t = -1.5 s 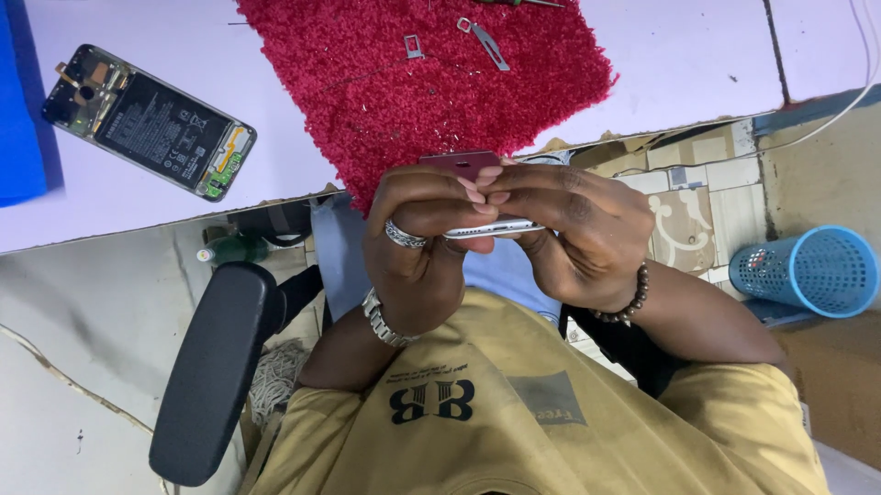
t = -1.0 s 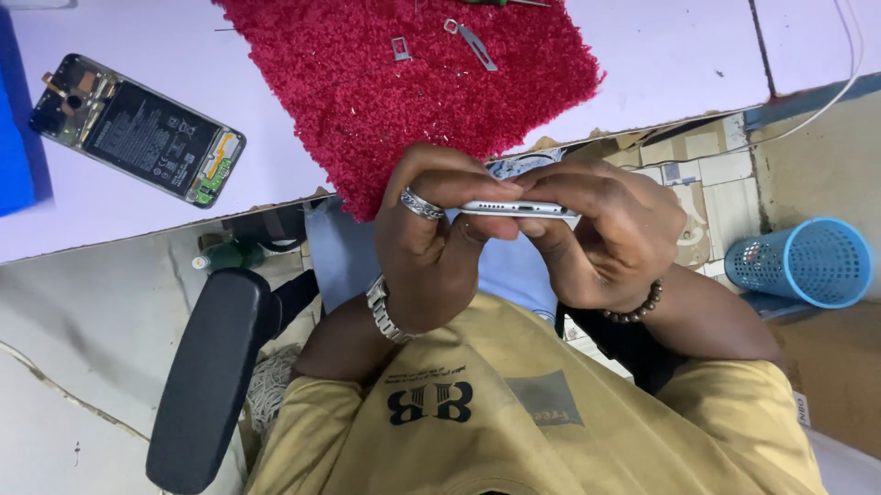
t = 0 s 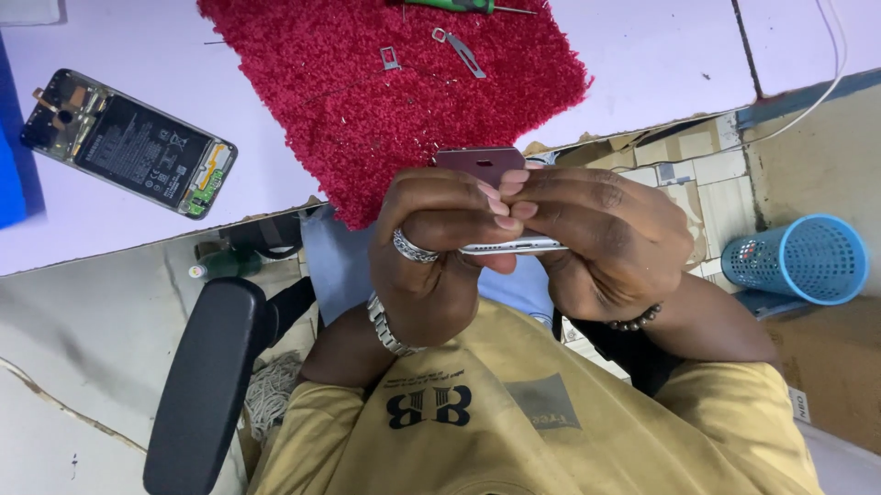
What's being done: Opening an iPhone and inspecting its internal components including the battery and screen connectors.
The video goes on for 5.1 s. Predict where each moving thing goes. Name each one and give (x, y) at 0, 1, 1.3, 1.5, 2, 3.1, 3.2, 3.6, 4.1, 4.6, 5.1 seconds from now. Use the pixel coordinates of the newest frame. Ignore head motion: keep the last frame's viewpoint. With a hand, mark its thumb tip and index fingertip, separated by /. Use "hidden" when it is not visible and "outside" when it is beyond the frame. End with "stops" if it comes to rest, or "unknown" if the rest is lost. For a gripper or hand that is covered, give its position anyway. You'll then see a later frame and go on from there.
white iPhone: (498, 213) (430, 173) (392, 155) (376, 154) (358, 159) (324, 204) (330, 210) (334, 213) (336, 215) (311, 185) (280, 179)
left hand: (510, 237)/(511, 237) (362, 119)/(436, 114) (371, 104)/(433, 104) (349, 113)/(414, 99) (344, 119)/(395, 102) (284, 233)/(232, 107) (290, 241)/(226, 114) (303, 235)/(238, 123) (311, 240)/(236, 120) (245, 199)/(269, 49) (181, 212)/(170, 80)
right hand: (572, 227)/(518, 204) (409, 239)/(378, 233) (428, 231)/(416, 170) (427, 227)/(409, 185) (428, 239)/(412, 219) (458, 253)/(483, 230) (462, 250)/(494, 244) (477, 241)/(489, 245) (491, 233)/(489, 248) (430, 256)/(439, 246) (406, 266)/(398, 252)

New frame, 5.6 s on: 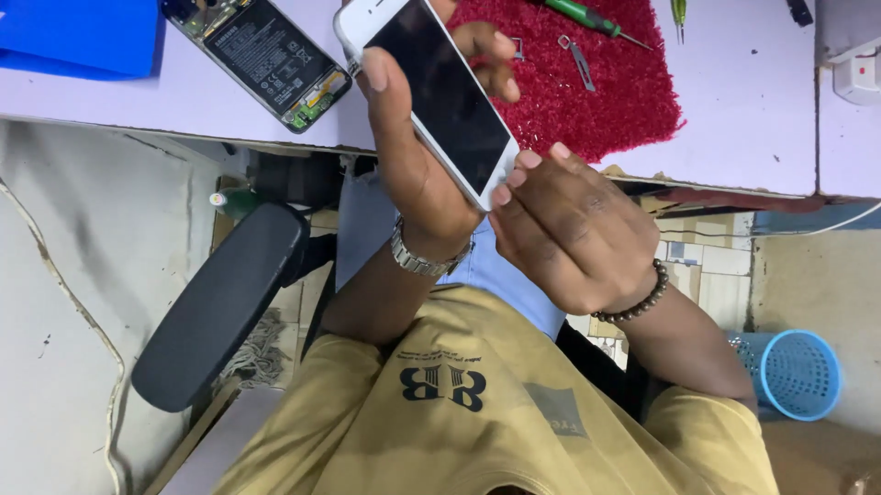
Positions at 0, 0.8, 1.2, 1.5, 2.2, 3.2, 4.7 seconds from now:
white iPhone: (432, 94) (453, 87) (503, 79) (508, 83) (512, 78) (519, 70) (524, 75)
left hand: (369, 69)/(453, 10) (372, 48)/outside (463, 18)/outside (479, 21)/outside (450, 17)/outside (514, 174)/(474, 52) (504, 183)/(479, 60)
right hand: (492, 203)/(495, 196) (477, 203)/(529, 106) (554, 150)/(494, 118) (606, 172)/(487, 147) (529, 185)/(502, 123) (512, 160)/(501, 112) (507, 140)/(618, 19)

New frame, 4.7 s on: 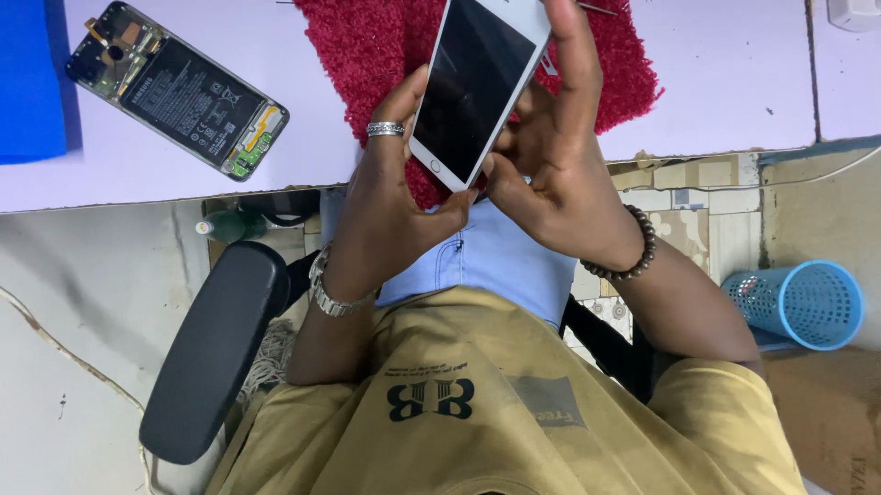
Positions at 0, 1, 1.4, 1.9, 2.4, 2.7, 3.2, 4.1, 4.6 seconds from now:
white iPhone: (475, 83) (477, 89) (464, 83) (464, 78) (468, 80) (446, 85) (438, 73) (423, 60) (419, 64)
thin metal scalpel blade: (548, 63) (548, 63) (548, 63) (548, 63) (548, 63) (548, 63) (539, 44) (501, 123) (499, 122)
left hand: (476, 196)/(422, 73) (475, 205)/(431, 77) (464, 193)/(420, 71) (470, 193)/(416, 68) (473, 186)/(423, 62) (470, 180)/(408, 73) (474, 177)/(397, 63) (479, 157)/(387, 53) (478, 158)/(383, 61)
right hand: (470, 154)/(567, 8) (515, 131)/(557, 10) (459, 162)/(535, 7) (450, 172)/(520, 5) (451, 165)/(523, 12) (461, 171)/(499, 43) (549, 59)/(577, 61) (518, 147)/(501, 114) (506, 143)/(497, 125)

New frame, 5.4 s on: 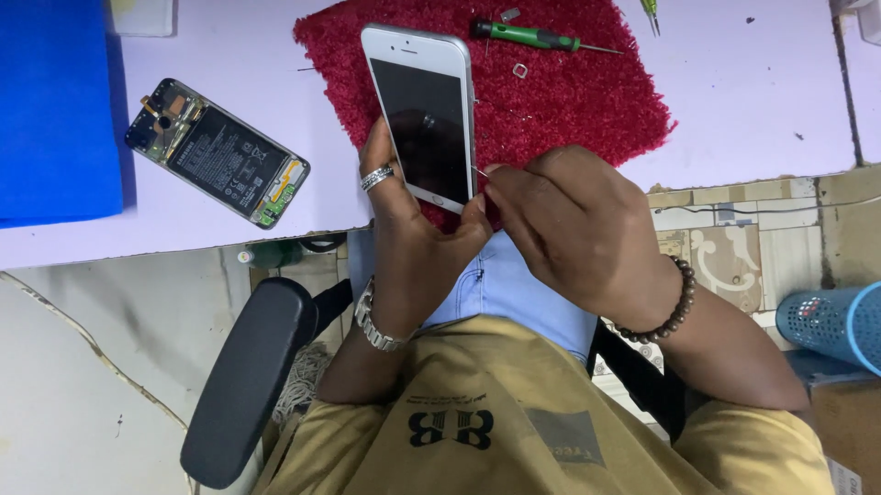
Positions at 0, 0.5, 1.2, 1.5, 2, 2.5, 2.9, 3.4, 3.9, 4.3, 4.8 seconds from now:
white iPhone: (423, 121) (439, 126) (440, 129) (441, 133) (453, 139) (454, 144) (434, 115) (489, 92) (500, 121) (447, 144) (398, 134)
thin metal scalpel blade: (482, 172) (499, 158) (502, 154) (504, 162) (523, 153) (519, 153) (526, 96) (514, 91) (502, 85) (491, 79) (485, 73)
left hand: (477, 205)/(382, 120) (480, 212)/(394, 123) (480, 217)/(396, 124) (477, 219)/(397, 124) (476, 218)/(402, 124) (483, 221)/(409, 129) (479, 211)/(399, 110) (513, 159)/(417, 103) (468, 160)/(476, 97) (443, 173)/(421, 85) (389, 177)/(338, 75)
right hand: (497, 190)/(495, 176) (509, 175)/(508, 157) (518, 168)/(516, 159) (513, 176)/(510, 166) (530, 167)/(530, 157) (550, 152)/(532, 146) (533, 104)/(535, 103) (483, 190)/(503, 70) (501, 161)/(523, 63) (516, 139)/(493, 95) (475, 87)/(498, 85)

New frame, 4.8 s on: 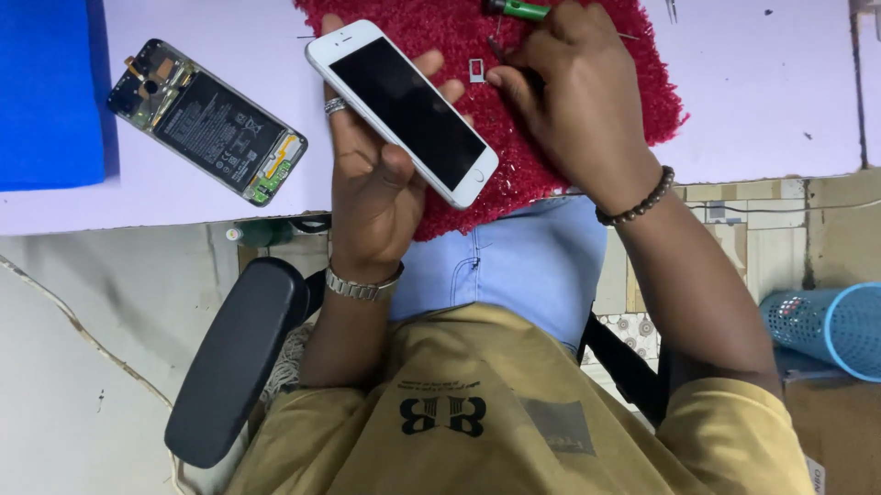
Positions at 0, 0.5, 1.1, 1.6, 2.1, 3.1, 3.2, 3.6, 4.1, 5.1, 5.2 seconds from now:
white iPhone: (405, 111) (400, 107) (400, 110) (398, 111) (396, 111) (404, 121) (408, 123) (429, 137) (440, 151) (435, 138) (432, 138)
thin metal scalpel blade: (498, 51) (512, 88) (493, 183) (491, 187) (490, 187) (552, 84) (563, 70) stops
left hand: (396, 156)/(342, 44) (406, 141)/(317, 45) (406, 142)/(318, 50) (409, 146)/(316, 54) (413, 150)/(312, 56) (408, 173)/(320, 55) (414, 181)/(327, 49) (450, 220)/(351, 57) (444, 243)/(360, 71) (455, 212)/(371, 54) (455, 211)/(376, 54)
right hand: (486, 66)/(509, 65) (543, 97)/(535, 99) (516, 177)/(519, 186) (511, 181)/(513, 189) (507, 196)/(506, 188) (585, 87)/(574, 94) (580, 67)/(578, 57) (475, 239)/(498, 128) (488, 235)/(501, 135) (521, 205)/(504, 125) (518, 208)/(499, 125)

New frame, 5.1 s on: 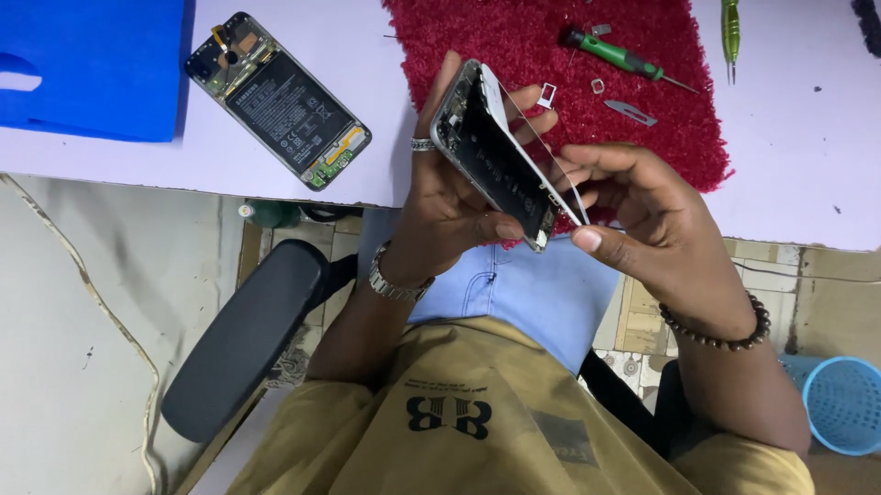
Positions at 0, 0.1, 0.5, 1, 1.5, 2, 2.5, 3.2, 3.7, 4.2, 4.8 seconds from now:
white iPhone: (502, 155) (500, 155) (503, 148) (508, 157) (543, 176) (529, 182) (512, 183) (506, 170) (505, 165) (511, 165) (513, 170)
left hand: (517, 230)/(452, 65) (517, 229)/(457, 66) (511, 200)/(459, 79) (482, 218)/(385, 74) (512, 185)/(476, 74) (513, 166)/(498, 97) (474, 116)/(497, 98) (504, 180)/(478, 94) (479, 98)/(460, 76) (486, 106)/(501, 56) (481, 103)/(504, 71)
right hand: (575, 232)/(569, 153) (571, 235)/(565, 153) (527, 226)/(581, 143) (514, 237)/(608, 166) (526, 266)/(637, 161) (672, 166)/(670, 120) (571, 126)/(562, 113) (543, 144)/(553, 134) (551, 136)/(539, 129) (603, 125)/(622, 119) (583, 75)/(593, 69)

